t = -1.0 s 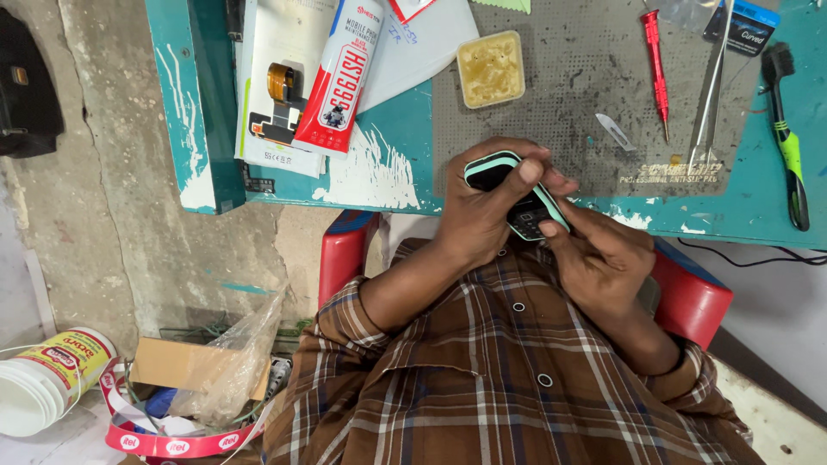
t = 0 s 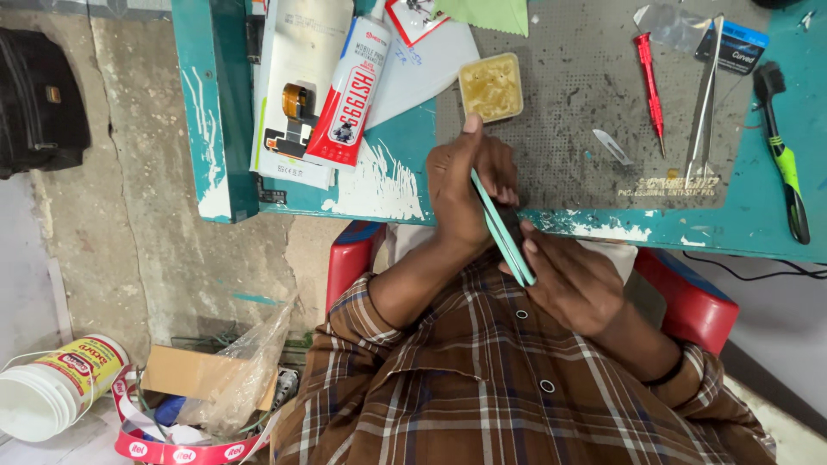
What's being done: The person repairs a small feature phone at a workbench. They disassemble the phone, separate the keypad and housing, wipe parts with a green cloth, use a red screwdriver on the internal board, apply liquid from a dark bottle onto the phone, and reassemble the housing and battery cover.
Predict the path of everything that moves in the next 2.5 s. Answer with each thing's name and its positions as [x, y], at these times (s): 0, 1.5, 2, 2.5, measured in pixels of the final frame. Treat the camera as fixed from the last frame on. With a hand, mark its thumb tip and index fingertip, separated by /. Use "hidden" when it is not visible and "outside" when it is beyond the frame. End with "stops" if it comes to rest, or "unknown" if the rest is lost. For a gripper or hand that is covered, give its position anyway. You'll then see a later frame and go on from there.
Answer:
mint-green feature phone: [503, 229] hidden outside hidden
right hand: [511, 269]/[531, 242] [595, 184]/[608, 180] [604, 188]/[614, 181] [611, 189]/[625, 179]

